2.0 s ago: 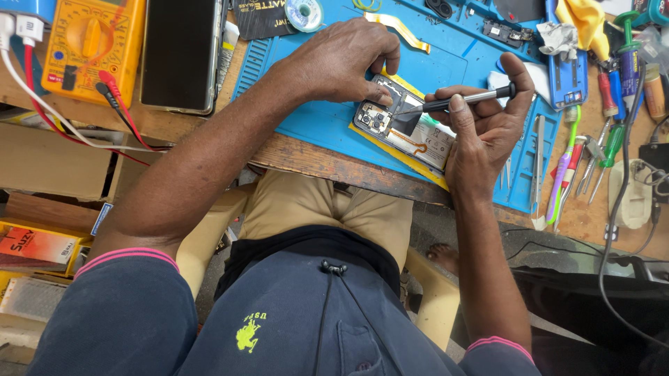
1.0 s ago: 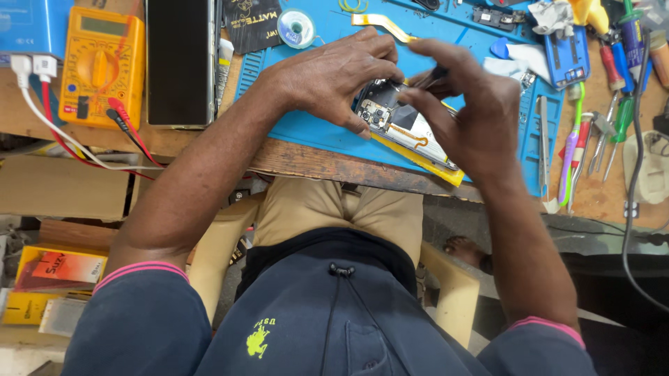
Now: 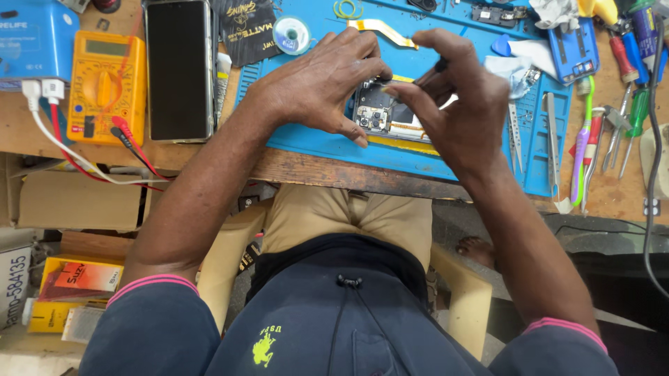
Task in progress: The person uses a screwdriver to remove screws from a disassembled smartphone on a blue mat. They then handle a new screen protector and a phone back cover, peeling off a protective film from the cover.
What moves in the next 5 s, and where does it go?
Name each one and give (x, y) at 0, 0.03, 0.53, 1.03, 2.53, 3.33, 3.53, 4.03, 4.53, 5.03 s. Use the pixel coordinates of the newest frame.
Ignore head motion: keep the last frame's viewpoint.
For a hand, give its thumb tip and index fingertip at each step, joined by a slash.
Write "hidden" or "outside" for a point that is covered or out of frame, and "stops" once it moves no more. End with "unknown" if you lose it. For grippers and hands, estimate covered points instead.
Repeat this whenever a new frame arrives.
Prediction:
black and silver precision screwdriver: (429, 75) (430, 73) (486, 31) outside (464, 122) (462, 123) (462, 123) (420, 111) (426, 99) (410, 106)
disassembled smartphone: (402, 113) (404, 113) (415, 112) (415, 117) (419, 113) (420, 114) (420, 113) (413, 108) (409, 109) (402, 119)
left hand: (358, 151)/(385, 78) (357, 151)/(384, 79) (361, 143)/(390, 78) (362, 147)/(392, 80) (381, 121)/(386, 78) (386, 128)/(392, 80) (382, 134)/(395, 78) (366, 150)/(396, 74) (358, 146)/(395, 75) (358, 144)/(389, 71)
right hand: (396, 88)/(418, 22) (396, 83)/(426, 14) (462, 37)/outside outside (451, 121)/(521, 83) (446, 122)/(512, 87) (447, 123)/(513, 89) (389, 120)/(421, 75) (392, 104)/(421, 51) (393, 120)/(397, 71)

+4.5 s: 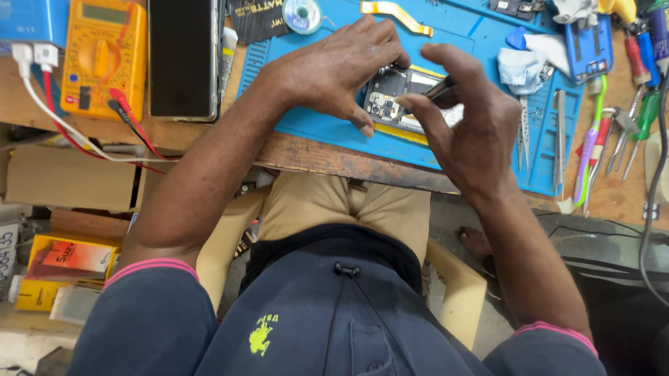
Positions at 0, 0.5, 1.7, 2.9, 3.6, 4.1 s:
black and silver precision screwdriver: (437, 90) (420, 96) outside (484, 77) (461, 116) (456, 116)
disassembled smartphone: (416, 100) (408, 110) (427, 109) (424, 103) (431, 102) (428, 99)
right hand: (402, 94)/(436, 38) (401, 110)/(410, 58) outside (468, 71)/(538, 29) (444, 115)/(507, 83) (436, 116)/(490, 76)

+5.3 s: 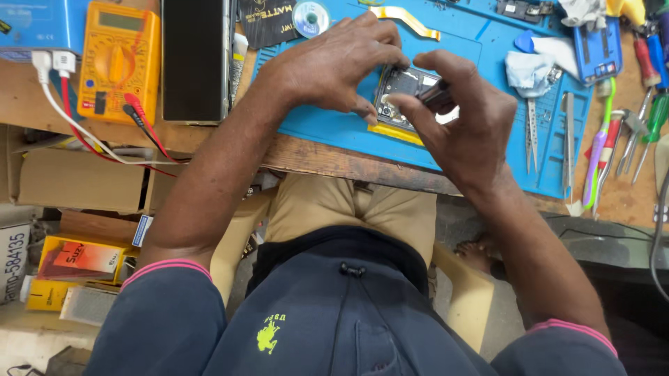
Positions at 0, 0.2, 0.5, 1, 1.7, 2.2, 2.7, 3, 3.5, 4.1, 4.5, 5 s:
black and silver precision screwdriver: (431, 93) (435, 86) (422, 93) (560, 2) outside (506, 1) (497, 22) (490, 22) (489, 26) (488, 25) (489, 30) (482, 40)
disassembled smartphone: (423, 100) (423, 103) (422, 105) (436, 109) stops
left hand: (367, 126)/(410, 65) (369, 124)/(404, 69) (368, 118)/(406, 63) (367, 124)/(405, 68) outside (397, 30)/(405, 3) (404, 40)/(405, 24) (410, 54)/(406, 49) (412, 54)/(405, 51) (411, 61)/(405, 53) (411, 57)/(400, 52) (408, 58)/(397, 53)
right hand: (395, 90)/(425, 38) (397, 90)/(429, 36) (401, 109)/(419, 52) (524, 10)/outside outside outside (492, 16)/outside (481, 20)/outside (482, 22)/outside (479, 23)/outside (476, 28)/outside (461, 45)/outside

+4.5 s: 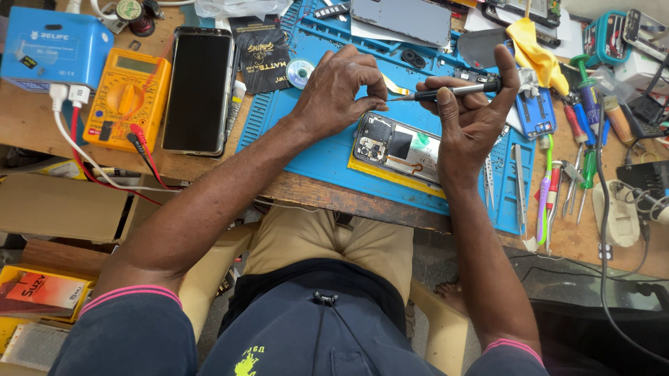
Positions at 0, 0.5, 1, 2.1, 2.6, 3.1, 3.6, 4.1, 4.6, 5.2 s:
black and silver precision screwdriver: (450, 92) (444, 99) (456, 99) (424, 132) (427, 134) (422, 138) (384, 132) (388, 132) (377, 131) (412, 123)
left hand: (387, 109)/(378, 105) (385, 110)/(376, 105) (384, 110)/(381, 99) (379, 138)/(376, 115) (379, 137)/(377, 114) (380, 137)/(377, 114) (377, 126)/(373, 107) (370, 131)/(368, 104) (372, 129)/(370, 103) (382, 126)/(375, 109)
right hand: (439, 90)/(500, 58) (428, 102)/(485, 70) (443, 99)/(510, 68) (410, 130)/(464, 99) (412, 132)/(467, 102) (401, 140)/(445, 106) (369, 138)/(376, 104) (360, 142)/(368, 106) (360, 141)/(363, 95) (404, 128)/(440, 78)

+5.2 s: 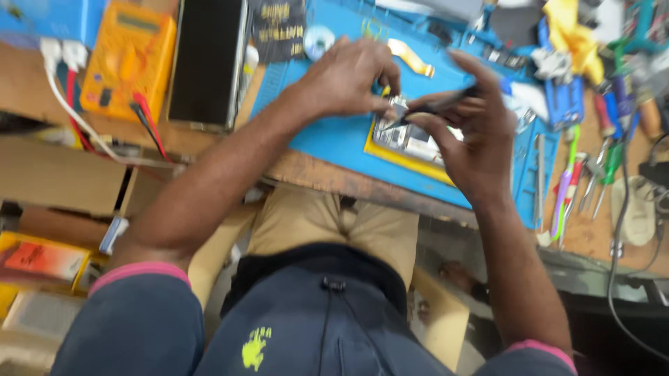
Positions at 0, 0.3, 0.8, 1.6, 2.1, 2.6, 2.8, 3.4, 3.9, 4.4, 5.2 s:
black and silver precision screwdriver: (434, 106) (465, 63) (464, 77) (450, 103) (451, 104) (451, 105) (451, 107) (424, 103) (404, 101) (414, 100) (615, 114)
left hand: (397, 107)/(391, 88) outside (401, 18)/(390, 17) (397, 88)/(387, 78) (397, 87)/(387, 79) (397, 88)/(386, 79) (395, 95)/(386, 84) (386, 95)/(386, 89) (389, 96)/(395, 80) (392, 101)/(392, 80) (399, 138)/(419, 114)
right hand: (425, 110)/(471, 57) (449, 64)/(503, 23) (451, 77)/(508, 36) (436, 98)/(480, 68) (437, 99)/(483, 70) (437, 100)/(483, 73) (438, 106)/(485, 75) (392, 114)/(413, 69) (381, 121)/(395, 75) (382, 115)/(396, 68) (615, 119)/outside

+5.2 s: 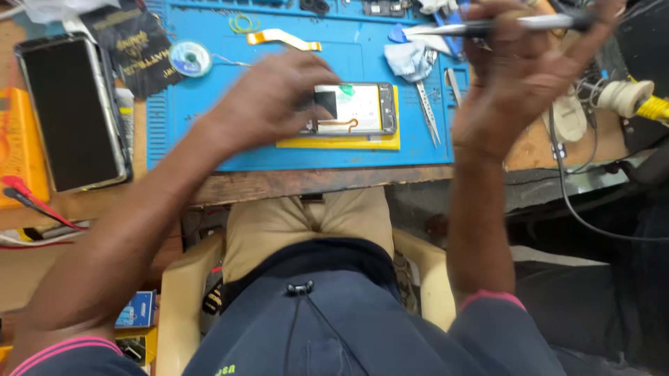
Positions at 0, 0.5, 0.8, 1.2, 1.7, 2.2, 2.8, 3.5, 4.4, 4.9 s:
black and silver precision screwdriver: (507, 25) (390, 6) (327, 14) (383, 17) (438, 104) (436, 103) (431, 98) (408, 79) (395, 79) (417, 76)
disassembled smartphone: (343, 110) (327, 110) (326, 109) (322, 114) (315, 114) (317, 115) (318, 113) (318, 114) (304, 119) (317, 116)
left hand: (324, 119)/(334, 89) (353, 154)/(358, 98) (365, 175)/(357, 111) (359, 177)/(352, 114) (364, 172)/(362, 112) (368, 172)/(366, 111) (368, 170)/(366, 112) (368, 170)/(368, 110) (352, 171)/(353, 117) (367, 170)/(367, 112)
right hand: (504, 31)/outside (380, 11)/outside (321, 20)/outside (377, 27)/outside (425, 102)/(472, 78) (426, 100)/(474, 72) (413, 101)/(454, 69) (381, 85)/(403, 50) (371, 101)/(384, 46) (390, 87)/(421, 37)

